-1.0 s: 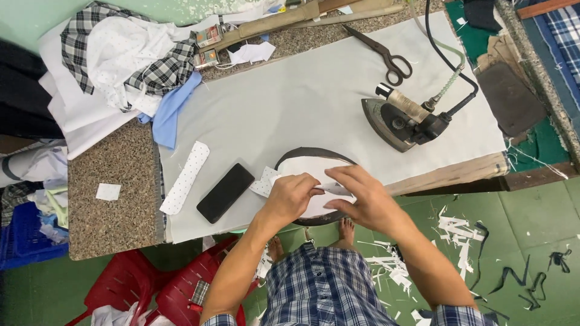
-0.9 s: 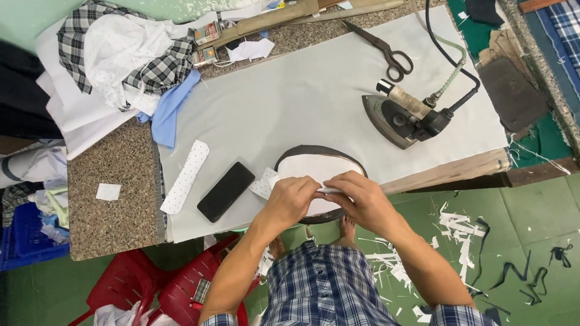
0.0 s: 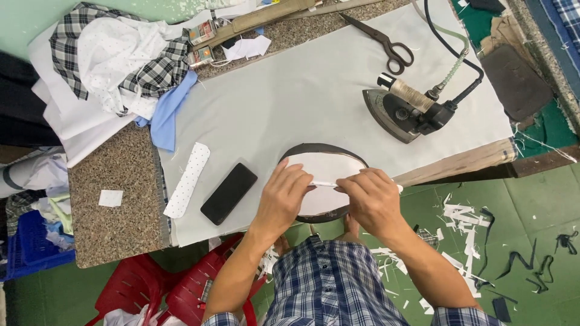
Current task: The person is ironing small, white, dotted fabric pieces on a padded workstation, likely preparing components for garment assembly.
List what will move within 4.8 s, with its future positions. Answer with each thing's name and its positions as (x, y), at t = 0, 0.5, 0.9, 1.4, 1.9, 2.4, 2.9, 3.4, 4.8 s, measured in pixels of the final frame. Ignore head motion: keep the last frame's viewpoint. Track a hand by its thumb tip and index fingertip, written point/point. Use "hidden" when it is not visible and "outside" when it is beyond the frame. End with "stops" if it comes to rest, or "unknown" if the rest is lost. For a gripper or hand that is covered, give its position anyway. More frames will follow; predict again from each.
long white dotted collar piece: (324, 184) (324, 183) (325, 173) (346, 156) (334, 140) (329, 150) (324, 148) (316, 153) (312, 156)
left hand: (315, 184)/(314, 182) (315, 182)/(315, 182) (312, 171)/(314, 171) (330, 156)/(335, 152) (316, 140)/(316, 142) (312, 151)/(311, 150) (313, 150)/(310, 150) (315, 152)/(311, 152) (305, 156)/(304, 156)
right hand: (340, 185)/(336, 186) (330, 184)/(325, 182) (331, 177)/(324, 172) (358, 157)/(346, 154) (334, 136)/(327, 141) (328, 146)/(325, 149) (324, 143)/(320, 144) (320, 147)/(318, 150) (312, 153)/(313, 154)

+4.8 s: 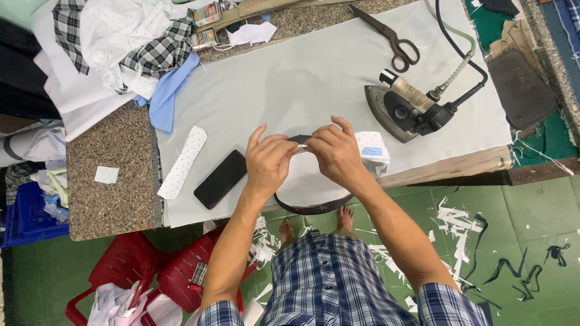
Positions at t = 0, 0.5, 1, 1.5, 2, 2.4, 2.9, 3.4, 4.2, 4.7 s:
long white dotted collar piece: (304, 147) (199, 75) (216, 90) (298, 133) (292, 132) (292, 132) (292, 133) (303, 139) (305, 137) (306, 133)
left hand: (298, 147)/(296, 147) (166, 68)/(166, 62) (200, 100)/(199, 93) (312, 191)/(316, 183) (310, 191)/(314, 177) (317, 196)/(313, 179) (316, 189)/(310, 162) (323, 198)/(320, 172) (323, 197)/(313, 151) (322, 194)/(310, 142)
right hand: (305, 144)/(306, 146) (362, 146)/(374, 142) (333, 154)/(346, 153) (405, 111)/(415, 94) (322, 210)/(319, 196) (321, 211)/(315, 199) (322, 212)/(316, 200) (301, 125)/(307, 134) (395, 131)/(410, 97) (388, 89)/(398, 80)

